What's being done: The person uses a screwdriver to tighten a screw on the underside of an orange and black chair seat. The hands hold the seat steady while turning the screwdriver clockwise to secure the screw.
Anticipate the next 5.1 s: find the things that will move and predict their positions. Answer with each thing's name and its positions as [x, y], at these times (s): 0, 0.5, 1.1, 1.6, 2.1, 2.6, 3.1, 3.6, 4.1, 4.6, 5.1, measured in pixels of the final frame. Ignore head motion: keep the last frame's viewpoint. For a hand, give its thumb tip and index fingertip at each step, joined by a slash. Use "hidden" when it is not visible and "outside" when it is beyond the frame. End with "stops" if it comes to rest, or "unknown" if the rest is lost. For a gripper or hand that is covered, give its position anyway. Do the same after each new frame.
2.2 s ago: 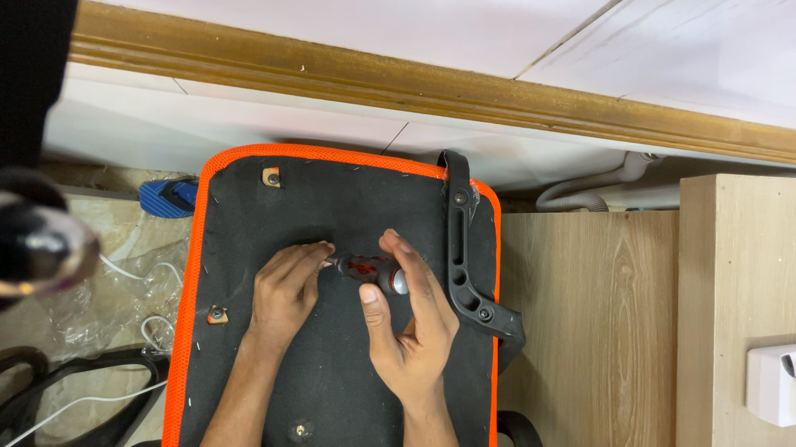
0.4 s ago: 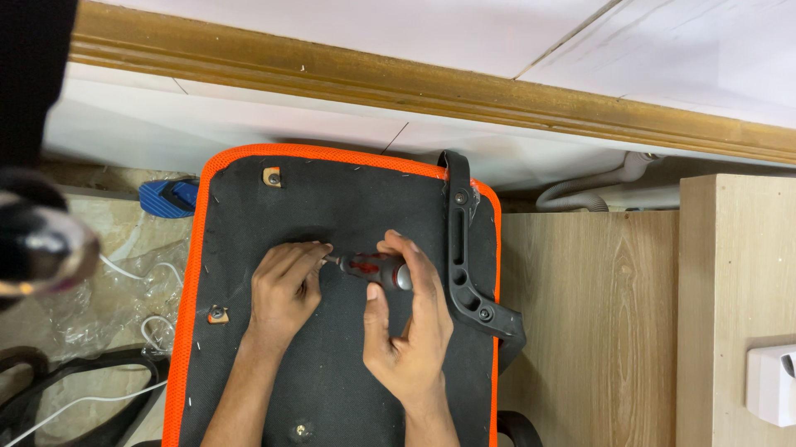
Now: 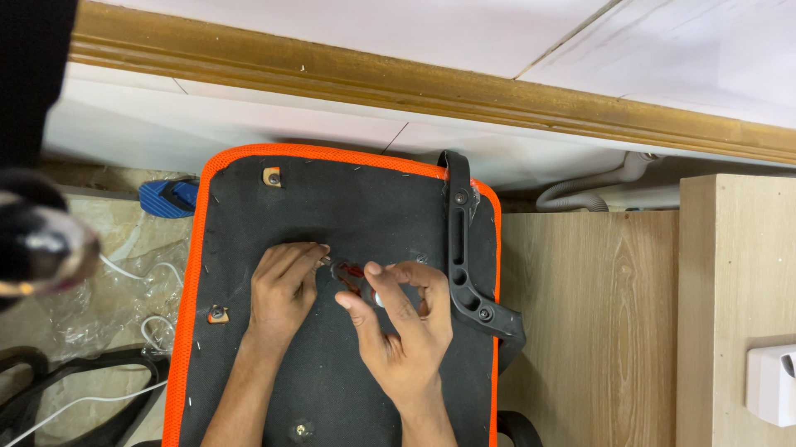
right hand: [340, 299]/[368, 264] [331, 313]/[361, 270] [337, 307]/[372, 263] [339, 307]/[376, 260] [349, 306]/[376, 262] [359, 296]/[393, 252] [359, 299]/[393, 256] [360, 295]/[394, 257] [349, 306]/[381, 273] [336, 307]/[366, 270] [335, 309]/[377, 262]

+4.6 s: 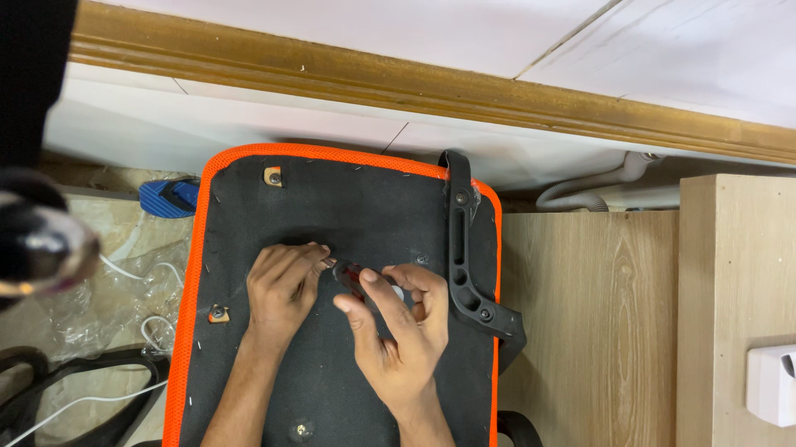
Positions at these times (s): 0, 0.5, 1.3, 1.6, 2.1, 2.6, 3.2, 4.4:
right hand: [336, 307]/[366, 270] [335, 308]/[378, 262] [350, 297]/[384, 262] [339, 307]/[374, 267] [360, 305]/[390, 255] [341, 299]/[385, 261] [352, 302]/[395, 265] [337, 310]/[376, 271]

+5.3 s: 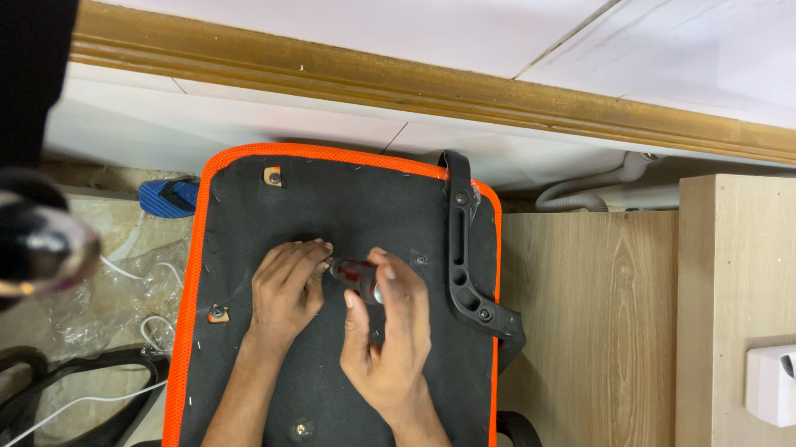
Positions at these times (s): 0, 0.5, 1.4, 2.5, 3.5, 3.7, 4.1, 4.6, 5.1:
right hand: [346, 295]/[379, 265] [347, 296]/[396, 266] [335, 308]/[388, 265] [333, 315]/[377, 275] [335, 310]/[381, 273] [349, 295]/[384, 263] [333, 309]/[372, 274] [346, 301]/[387, 268] [342, 302]/[381, 268]

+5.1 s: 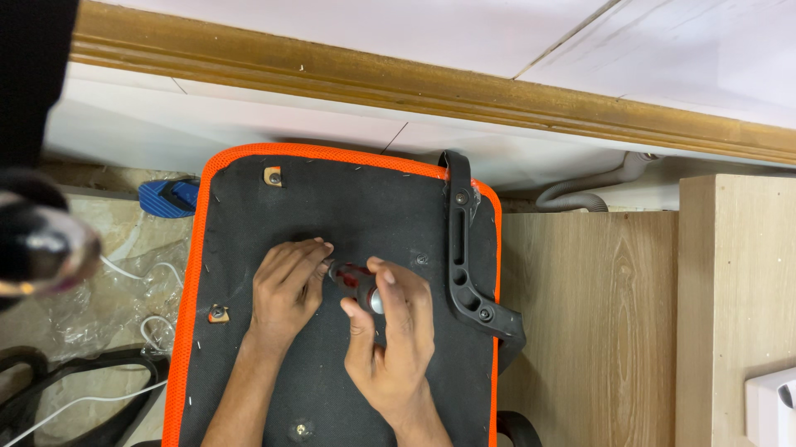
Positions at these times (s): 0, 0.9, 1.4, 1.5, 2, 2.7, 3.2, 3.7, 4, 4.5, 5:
right hand: [343, 301]/[382, 268] [332, 318]/[381, 270] [339, 319]/[380, 273] [328, 320]/[375, 272] [324, 319]/[367, 278] [354, 308]/[381, 275] [346, 316]/[371, 279] [352, 312]/[384, 274] [356, 296]/[388, 266] [330, 307]/[372, 273] [329, 309]/[374, 276]

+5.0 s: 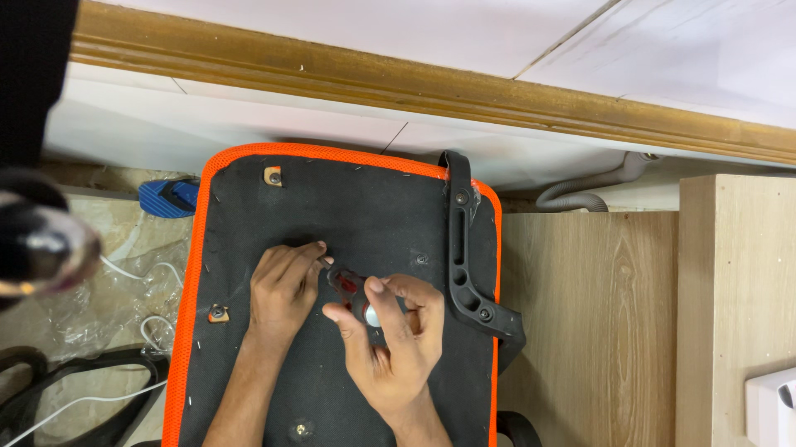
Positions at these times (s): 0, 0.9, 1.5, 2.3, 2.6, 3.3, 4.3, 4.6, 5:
right hand: [328, 309]/[373, 275] [326, 320]/[373, 284] [321, 316]/[371, 278] [351, 311]/[382, 274] [321, 323]/[352, 292] [346, 307]/[387, 271] [345, 308]/[395, 266] [349, 305]/[391, 273] [329, 314]/[365, 280]

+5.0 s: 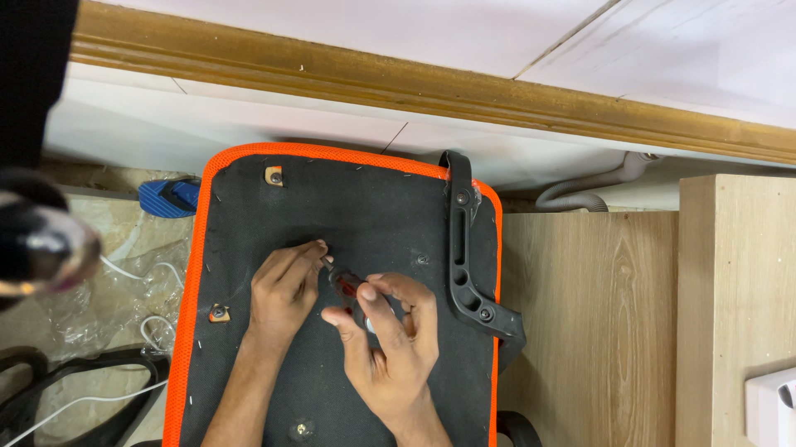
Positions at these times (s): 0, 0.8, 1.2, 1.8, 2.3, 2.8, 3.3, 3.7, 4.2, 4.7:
black and red screwdriver: [350, 288] [359, 287] [365, 282] [371, 280] [365, 284] [367, 282] [371, 283] [356, 289] stops
right hand: [329, 314]/[365, 280] [350, 314]/[390, 275] [352, 304]/[395, 267] [367, 299]/[406, 257] [348, 301]/[395, 267] [353, 296]/[403, 260] [356, 296]/[399, 262] [338, 312]/[385, 275] [335, 319]/[372, 285] [334, 313]/[384, 272]

